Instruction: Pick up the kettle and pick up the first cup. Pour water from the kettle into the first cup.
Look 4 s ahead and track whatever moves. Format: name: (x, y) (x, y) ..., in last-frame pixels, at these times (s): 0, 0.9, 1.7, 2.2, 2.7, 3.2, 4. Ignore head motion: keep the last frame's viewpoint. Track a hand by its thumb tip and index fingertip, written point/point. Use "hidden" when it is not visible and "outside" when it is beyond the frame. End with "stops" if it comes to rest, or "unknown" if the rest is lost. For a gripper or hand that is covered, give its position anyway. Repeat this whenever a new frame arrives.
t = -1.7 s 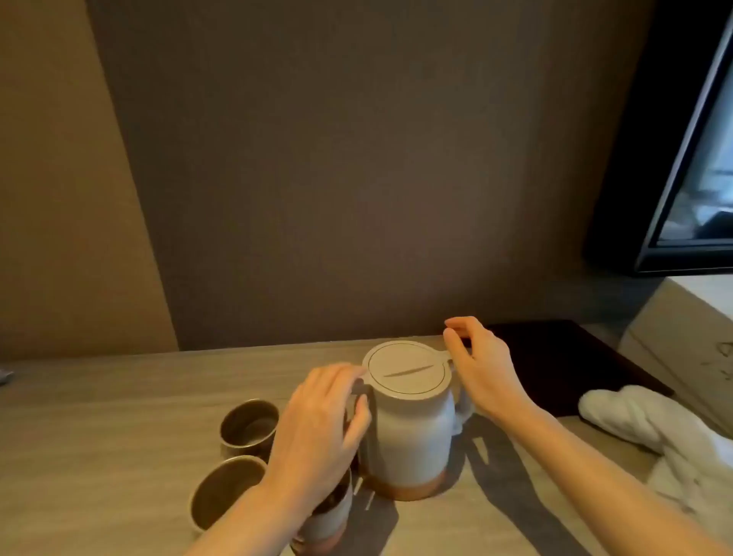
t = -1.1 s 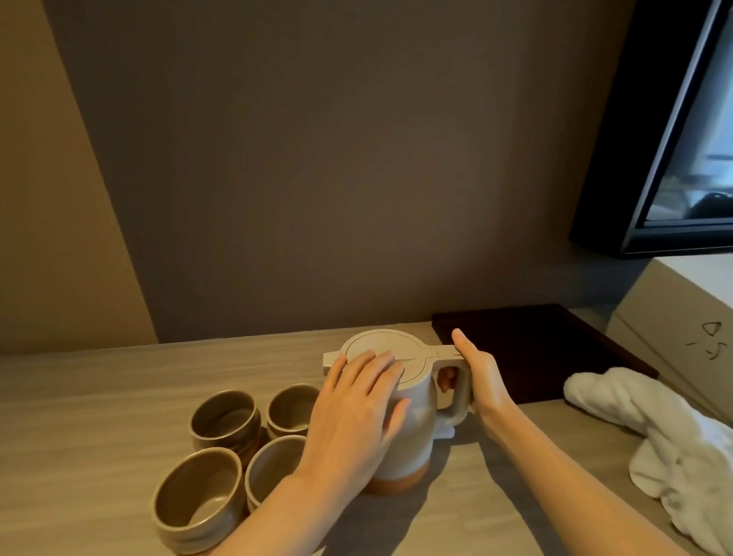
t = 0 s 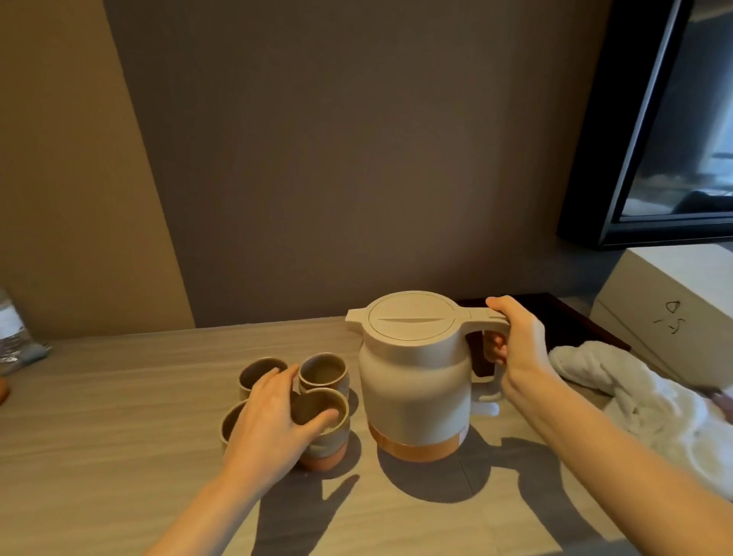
white kettle with orange base: (416, 378) (423, 400) (401, 411) (402, 435) (401, 446) (409, 447) (416, 443)
beige ceramic cup with orange base: (322, 428) (325, 415) (283, 381) (283, 396) (283, 401) (290, 409) (301, 416)
left hand: (338, 411)/(302, 362) (357, 419)/(307, 376) (330, 396)/(284, 327) (335, 419)/(294, 342) (334, 421)/(294, 346) (343, 429)/(302, 359) (344, 438)/(305, 368)
right hand: (488, 299)/(486, 324) (493, 306)/(490, 327) (473, 285)/(472, 317) (468, 302)/(469, 335) (463, 313)/(470, 345) (460, 310)/(463, 342) (453, 309)/(456, 335)

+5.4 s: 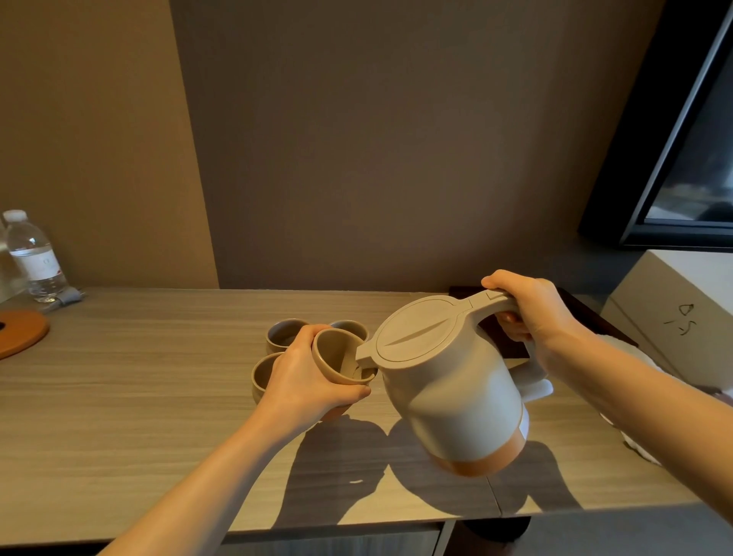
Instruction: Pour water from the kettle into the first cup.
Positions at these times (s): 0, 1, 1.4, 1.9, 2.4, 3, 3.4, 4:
beige ceramic cup with orange base: (338, 368) (339, 371) (338, 372) (338, 373) (340, 377) (345, 381) stops
left hand: (374, 391)/(336, 330) (376, 396)/(338, 332) (375, 395)/(336, 333) (375, 394)/(333, 333) (378, 396)/(332, 335) (384, 396)/(334, 338) (386, 399)/(337, 342) (386, 400)/(336, 345)
right hand: (482, 279)/(482, 299) (482, 277)/(484, 299) (479, 272)/(480, 296) (476, 272)/(483, 296) (473, 267)/(478, 293) (472, 264)/(479, 291) (473, 264)/(478, 288) (473, 272)/(477, 294)

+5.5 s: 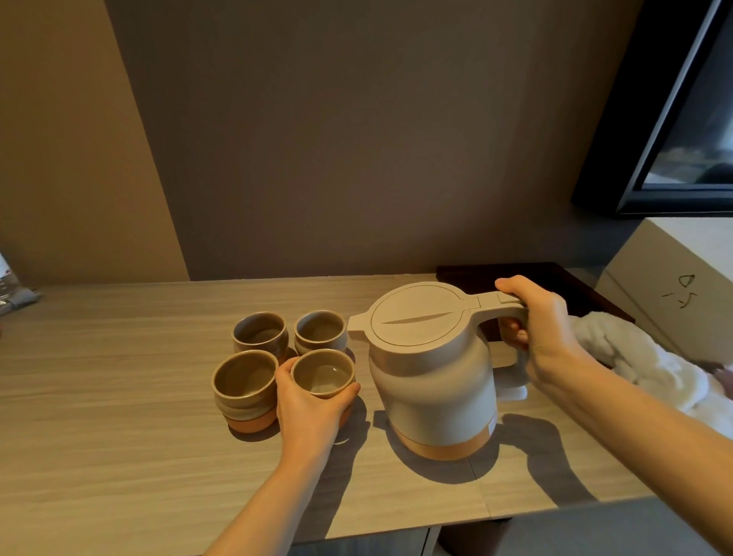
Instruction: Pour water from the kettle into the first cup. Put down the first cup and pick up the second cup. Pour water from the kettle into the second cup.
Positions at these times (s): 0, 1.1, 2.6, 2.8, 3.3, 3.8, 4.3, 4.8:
white kettle with orange base: (432, 374) (418, 382) (413, 363) (419, 370) (436, 388) stops
beige ceramic cup with orange base: (323, 385) (296, 430) stops
beige ceramic cup with orange base: (246, 392) (246, 392) (273, 351) (287, 358) (299, 368) (297, 382) (300, 387) (299, 392)
left hand: (361, 383)/(304, 353) (253, 390)/(237, 372) (322, 370)/(270, 304) (336, 381)/(285, 312) (348, 393)/(298, 320) (346, 404)/(293, 334) (350, 409)/(295, 338) (352, 415)/(295, 343)
right hand: (497, 278)/(494, 303) (482, 281)/(478, 310) (488, 240)/(485, 272) (487, 244)/(485, 275) (478, 257)/(481, 286) (461, 257)/(465, 287) (455, 256)/(462, 289) (448, 256)/(456, 288)

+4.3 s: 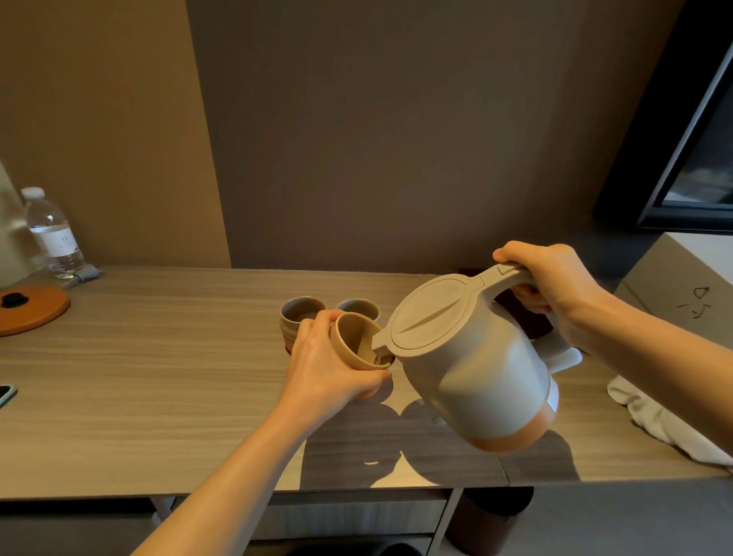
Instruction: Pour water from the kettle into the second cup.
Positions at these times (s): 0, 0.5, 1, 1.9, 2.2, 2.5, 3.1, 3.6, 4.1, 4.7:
white kettle with orange base: (473, 365) (471, 364) (470, 363) (465, 360) (464, 360) (464, 361) (466, 360) (466, 360) (461, 361) (457, 361)
beige ceramic cup with orange base: (355, 352) (355, 356) (354, 359) (351, 360) (350, 361) (350, 363) (350, 366) (351, 367) (346, 370) (342, 372)
left hand: (394, 376)/(349, 313) (397, 380)/(349, 317) (397, 382)/(346, 319) (392, 378)/(339, 319) (392, 380)/(338, 322) (390, 380)/(339, 323) (392, 384)/(341, 328) (392, 384)/(339, 331) (390, 388)/(335, 334) (385, 387)/(331, 338)
right hand: (494, 249)/(500, 276) (489, 248)/(494, 276) (485, 247)/(492, 277) (477, 245)/(485, 272) (475, 244)/(486, 272) (474, 244)/(485, 274) (470, 245)/(481, 277) (468, 244)/(475, 275) (464, 246)/(475, 282) (459, 248)/(467, 280)

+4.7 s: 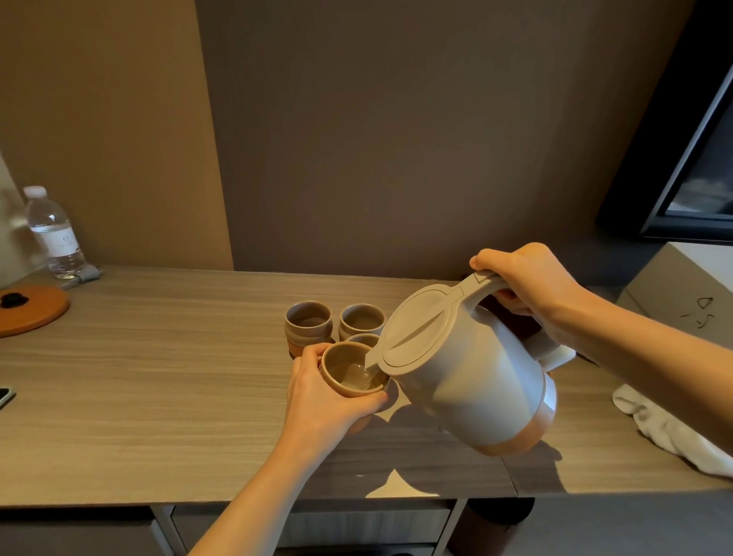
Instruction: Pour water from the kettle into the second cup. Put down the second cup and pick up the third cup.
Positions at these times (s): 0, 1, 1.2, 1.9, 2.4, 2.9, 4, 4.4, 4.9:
white kettle with orange base: (468, 370) (460, 376) (457, 375) (465, 361) (466, 360) (460, 361) (450, 350) (454, 347) (455, 346)
beige ceramic cup with orange base: (350, 379) (347, 377) (346, 371) (314, 367) (306, 368) (309, 371) (297, 366) stops
beige ceramic cup with orange base: (308, 326) (308, 326) (308, 326) (308, 326) (308, 326) (308, 326) (308, 322) (303, 304) (308, 283)
left hand: (394, 395)/(339, 344) (387, 390)/(333, 340) (384, 385)/(332, 334) (349, 375)/(298, 336) (336, 377)/(291, 344) (340, 373)/(288, 334) (329, 335)/(297, 310) (326, 307)/(292, 283) (337, 279)/(293, 247)
right hand: (471, 255)/(479, 288) (484, 263)/(494, 290) (492, 265)/(499, 289) (519, 261)/(518, 285) (519, 264)/(520, 289) (508, 267)/(510, 294) (493, 265)/(494, 290) (500, 260)/(503, 287) (513, 253)/(514, 280)

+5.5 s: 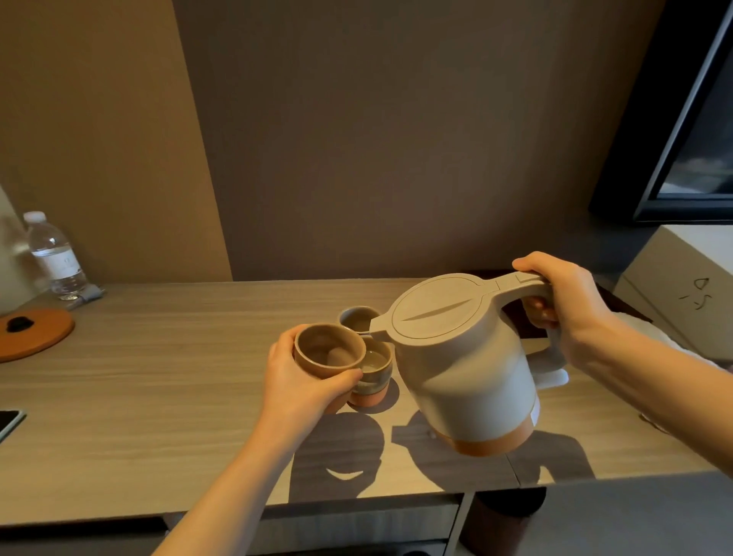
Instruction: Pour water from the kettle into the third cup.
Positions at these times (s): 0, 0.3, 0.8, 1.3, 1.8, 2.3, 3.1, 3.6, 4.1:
white kettle with orange base: (462, 366) (464, 376) (465, 384) (471, 385) (475, 385) (478, 385) (474, 381) stops
beige ceramic cup with orange base: (328, 363) (341, 377) (351, 381) (350, 388) (352, 390) stops
left hand: (365, 375)/(322, 327) (385, 401)/(340, 340) (397, 407)/(356, 342) (397, 417)/(356, 349) (398, 418)/(356, 350) (402, 419)/(358, 352) (396, 419)/(352, 354) stops
right hand: (515, 260)/(517, 286) (507, 268)/(514, 301) (488, 273)/(492, 303) (478, 268)/(487, 304) (476, 264)/(486, 301) (474, 264)/(484, 300) (467, 261)/(477, 296) stops

